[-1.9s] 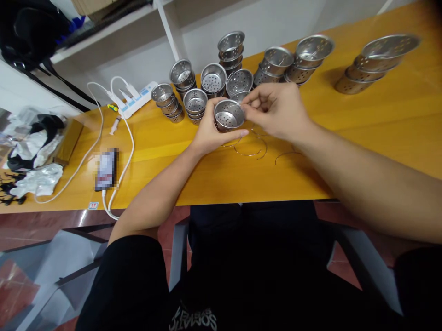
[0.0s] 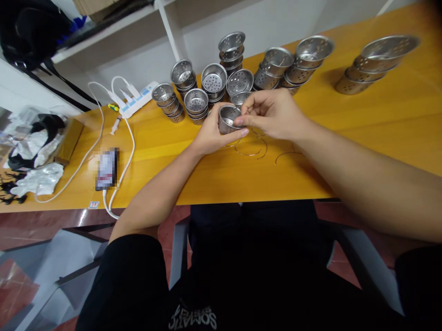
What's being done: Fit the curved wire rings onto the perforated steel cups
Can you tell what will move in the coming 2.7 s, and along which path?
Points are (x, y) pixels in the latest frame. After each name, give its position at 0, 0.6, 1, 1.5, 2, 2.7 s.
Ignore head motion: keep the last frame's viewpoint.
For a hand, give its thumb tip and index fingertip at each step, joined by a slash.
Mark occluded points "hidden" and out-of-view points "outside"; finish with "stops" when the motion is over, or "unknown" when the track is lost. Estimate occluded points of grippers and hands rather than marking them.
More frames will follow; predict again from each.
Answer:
perforated steel cup: (229, 120) (229, 119) (227, 116) (226, 115) (220, 103) (218, 109)
left hand: (241, 132)/(233, 104) (242, 133)/(233, 107) (242, 130)/(230, 102) (238, 129)/(225, 99) (231, 118)/(214, 83) (221, 116)/(221, 118)
right hand: (232, 127)/(242, 121) (231, 129)/(241, 121) (232, 120)/(237, 108) (231, 127)/(231, 124) (235, 114)/(234, 97) (237, 114)/(237, 111)

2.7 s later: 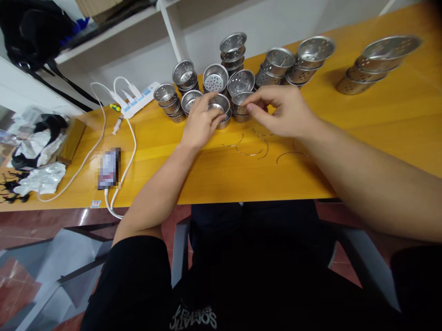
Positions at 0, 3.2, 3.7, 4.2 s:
perforated steel cup: (367, 73) (349, 73) (346, 76) (303, 70)
perforated steel cup: (387, 52) (360, 57) (354, 63) (313, 56)
left hand: (223, 116)/(222, 118) (231, 116)/(226, 102) (229, 117)/(225, 103) (234, 125)/(230, 89)
right hand: (238, 114)/(238, 111) (325, 86)/(338, 76) (318, 91)/(347, 82) (259, 98)/(276, 50)

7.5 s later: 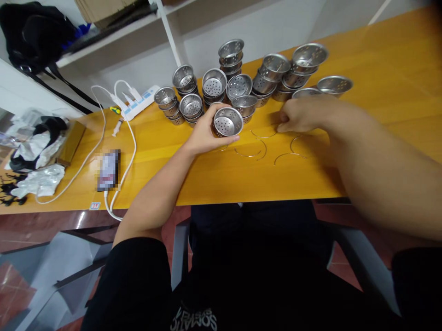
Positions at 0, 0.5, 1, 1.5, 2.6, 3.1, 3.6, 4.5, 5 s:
perforated steel cup: (227, 122) (227, 115) (225, 113) (234, 120) (232, 121) (230, 118) (225, 108) (227, 103) (225, 103)
curved wire ring: (282, 125) (267, 113) (258, 99) (246, 108) (240, 118) (236, 118) hidden hidden hidden
left hand: (238, 141)/(231, 109) (229, 138)/(226, 99) (227, 132)/(226, 97) (241, 135)/(231, 100) (239, 136)/(234, 105) (239, 133)/(233, 106) (233, 122)/(219, 78) (231, 121)/(217, 82) (232, 119)/(217, 85)
right hand: (275, 130)/(289, 124) (269, 121)/(263, 114) (251, 101)/(253, 98) (233, 118)/(241, 112) (236, 127)/(244, 117) (230, 127)/(241, 119) (232, 117)/(229, 104) (231, 123)/(223, 104) (235, 120)/(224, 99)

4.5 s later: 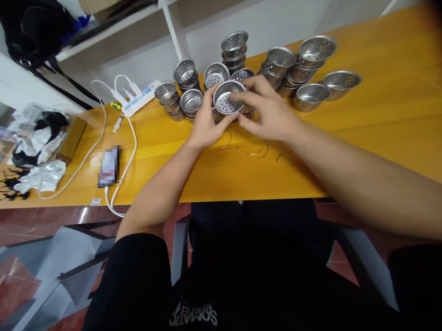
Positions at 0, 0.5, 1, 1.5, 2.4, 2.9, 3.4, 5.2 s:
perforated steel cup: (229, 99) (227, 98) (227, 129) (227, 123) (229, 116) (242, 85) (226, 93) (219, 92)
left hand: (232, 117)/(219, 77) (234, 115)/(219, 80) (234, 144)/(230, 127) (235, 135)/(227, 119) (238, 128)/(230, 108) (230, 122)/(225, 119) (228, 133)/(224, 132) (224, 134)/(226, 130)
right hand: (233, 120)/(225, 99) (236, 116)/(225, 95) (240, 132)/(231, 129) (236, 128)/(230, 122) (235, 128)/(226, 111) (249, 103)/(241, 99) (227, 109)/(219, 104) (305, 110)/(314, 91)

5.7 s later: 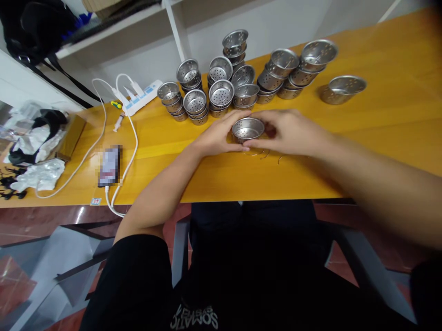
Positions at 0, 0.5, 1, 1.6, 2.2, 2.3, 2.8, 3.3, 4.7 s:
perforated steel cup: (247, 131) (234, 120) (234, 120) (233, 120) (234, 120) (233, 119) (233, 120) (229, 116) (231, 112)
perforated steel cup: (343, 89) (338, 87) (336, 86) (322, 93) (327, 94) stops
curved wire ring: (268, 135) (268, 135) (268, 135) (268, 135) (266, 134) (265, 134) (265, 134) (265, 116) (245, 101)
left hand: (246, 149)/(252, 113) (231, 135)/(237, 101) (232, 136)/(238, 107) (230, 136)/(237, 103) (233, 136)/(234, 103) (234, 138)/(234, 103) (235, 137)/(234, 103) (233, 130)/(229, 98) (238, 123)/(230, 91)

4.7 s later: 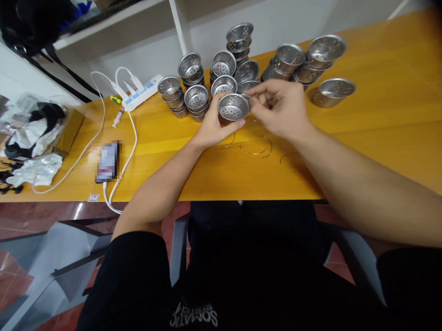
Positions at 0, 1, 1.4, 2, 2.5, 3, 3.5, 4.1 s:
perforated steel cup: (233, 109) (235, 113) (229, 111) (232, 114) (232, 111) (232, 112) (231, 110) (175, 71)
curved wire ring: (248, 97) (244, 103) (238, 108) (238, 113) (233, 113) hidden hidden hidden
left hand: (239, 120)/(233, 87) (247, 130)/(238, 94) (238, 123)/(236, 103) (241, 130)/(237, 103) (239, 127)/(233, 99) (237, 128)/(234, 95) (238, 123)/(234, 91) (186, 82)/(155, 49)
right hand: (241, 100)/(240, 99) (235, 105)/(233, 102) (233, 111)/(237, 110) (239, 123)/(245, 115) (238, 111)/(242, 103) (234, 125)/(233, 119) (230, 131)/(233, 114) (248, 97)/(250, 86)

